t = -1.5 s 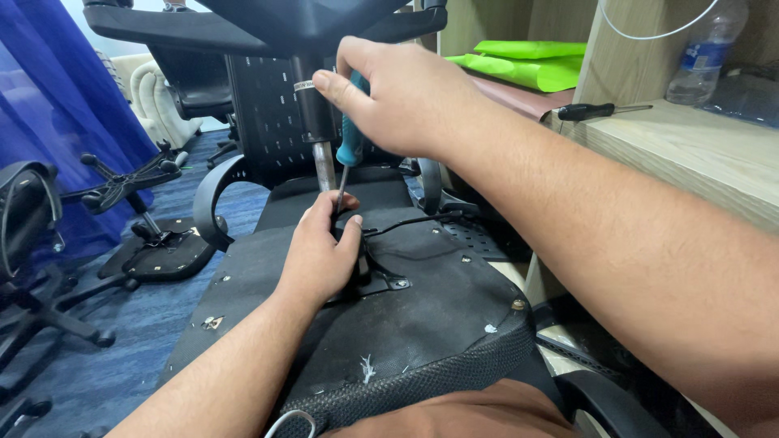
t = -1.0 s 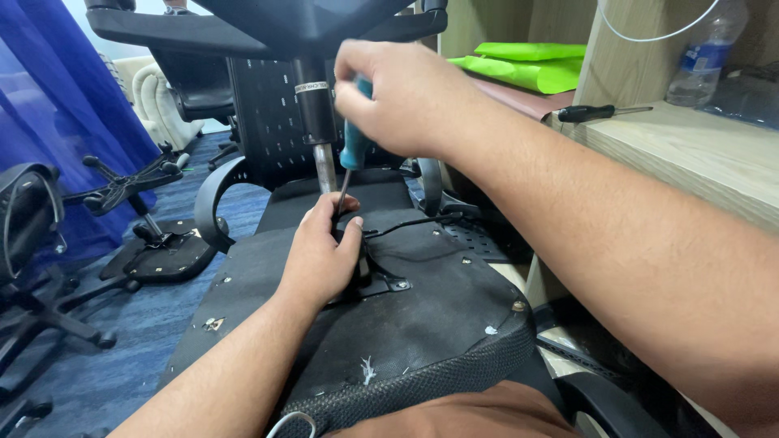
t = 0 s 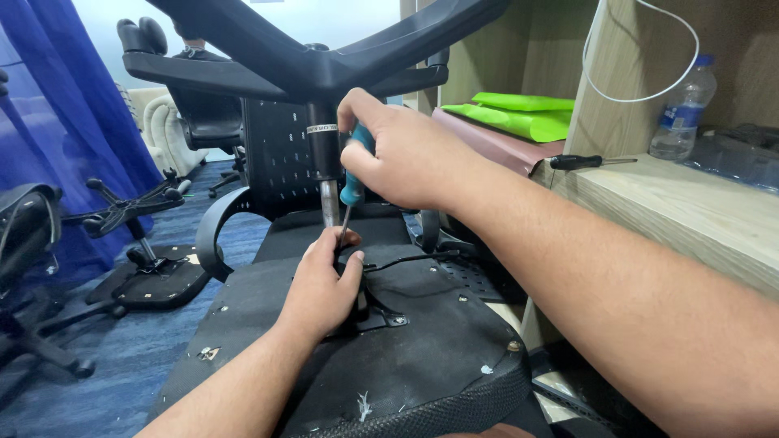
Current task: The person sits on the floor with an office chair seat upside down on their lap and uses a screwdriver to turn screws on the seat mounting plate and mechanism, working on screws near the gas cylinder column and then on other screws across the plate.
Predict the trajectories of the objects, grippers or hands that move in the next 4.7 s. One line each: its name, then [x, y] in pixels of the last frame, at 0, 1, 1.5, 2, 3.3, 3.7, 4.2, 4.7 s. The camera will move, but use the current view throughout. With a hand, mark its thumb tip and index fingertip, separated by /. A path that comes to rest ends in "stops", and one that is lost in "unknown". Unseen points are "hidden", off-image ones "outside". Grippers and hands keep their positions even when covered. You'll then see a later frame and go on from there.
teal-handled screwdriver: [352, 192] [417, 174] [450, 259] [434, 268] stops
left hand: [358, 256]/[351, 239] [354, 260]/[322, 204] [406, 300]/[409, 247] [406, 328]/[397, 273] [414, 327]/[400, 304] stops
right hand: [348, 149]/[349, 127] [453, 120]/[457, 133] [472, 215]/[473, 236] [455, 231]/[458, 249] [453, 235]/[468, 233] [454, 235]/[467, 231] [460, 238]/[465, 225] [458, 235]/[468, 238]

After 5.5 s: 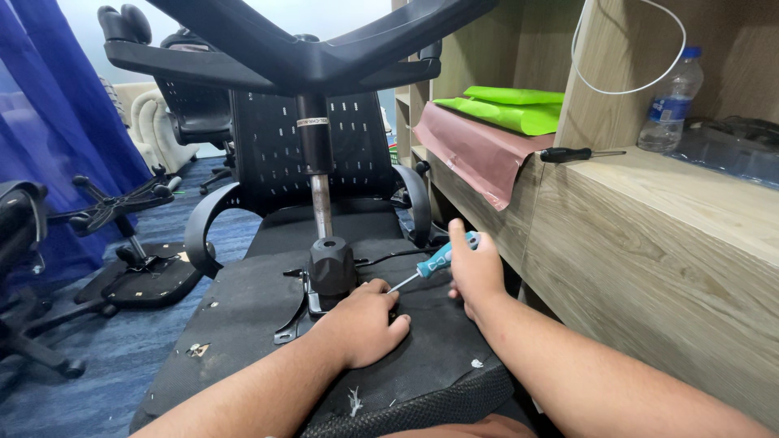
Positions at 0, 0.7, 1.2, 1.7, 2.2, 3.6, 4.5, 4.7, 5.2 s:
right hand: [455, 226]/[455, 244] [456, 235]/[458, 228] [451, 231]/[459, 238] [457, 229]/[456, 230] [461, 236]/[458, 232] [462, 234]/[457, 230] [451, 229]/[457, 237] [453, 235]/[458, 222] [454, 231]/[457, 232]

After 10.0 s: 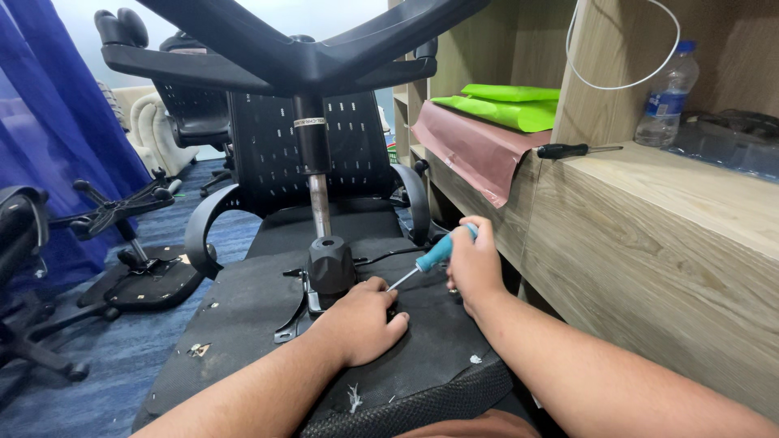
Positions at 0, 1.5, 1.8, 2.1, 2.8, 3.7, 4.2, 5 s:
teal-handled screwdriver: [430, 259] [430, 260] [433, 262] [433, 264] [430, 260] [421, 254] [412, 252] [409, 249]
right hand: [454, 229]/[457, 222] [457, 231]/[461, 225] [450, 220]/[462, 223] [454, 230]/[465, 234] [460, 233]/[463, 221] [437, 222]/[437, 220] [415, 213]/[419, 207] [412, 203]/[420, 208]

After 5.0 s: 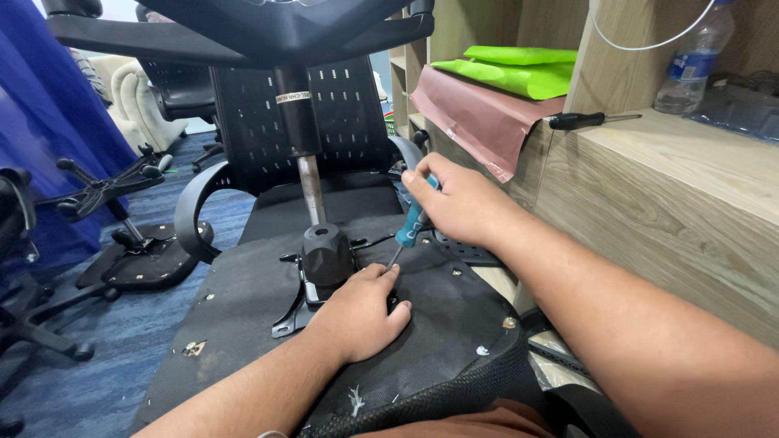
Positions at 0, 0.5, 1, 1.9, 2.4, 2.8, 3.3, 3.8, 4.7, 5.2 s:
teal-handled screwdriver: [408, 234] [411, 234] [408, 233] [409, 235] [414, 234] [413, 235] [412, 236] [407, 237] [402, 237] [390, 234]
right hand: [409, 185]/[418, 189] [415, 184]/[430, 192] [409, 188]/[421, 187] [413, 191]/[425, 187] [425, 202]/[428, 189] [423, 203]/[431, 185] [425, 209]/[427, 189] [417, 202]/[416, 190] [412, 216]/[405, 192] [368, 193]/[382, 193]

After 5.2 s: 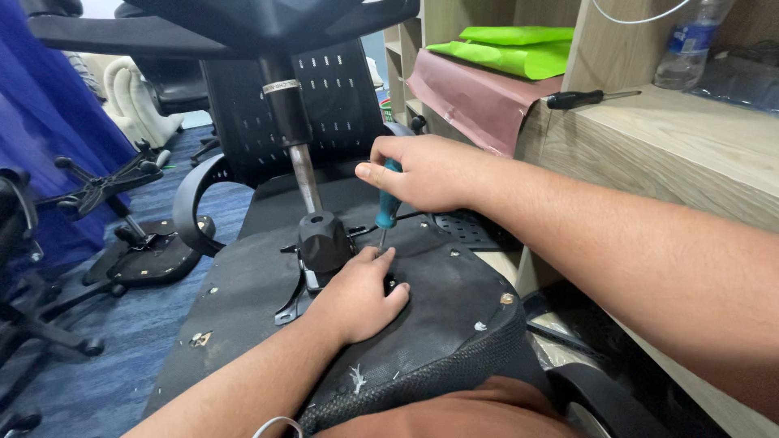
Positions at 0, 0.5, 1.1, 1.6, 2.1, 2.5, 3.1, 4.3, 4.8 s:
teal-handled screwdriver: [386, 217] [378, 215] [391, 207] [394, 206] [390, 207] [390, 208] [386, 205] [394, 209] [402, 211]
right hand: [361, 175]/[377, 175] [364, 174]/[366, 165] [376, 154]/[394, 161] [388, 156]/[396, 165] [389, 170]/[388, 161] [371, 155]/[388, 161] [375, 157]/[384, 158] [394, 165]/[403, 166] [407, 165]/[413, 174]

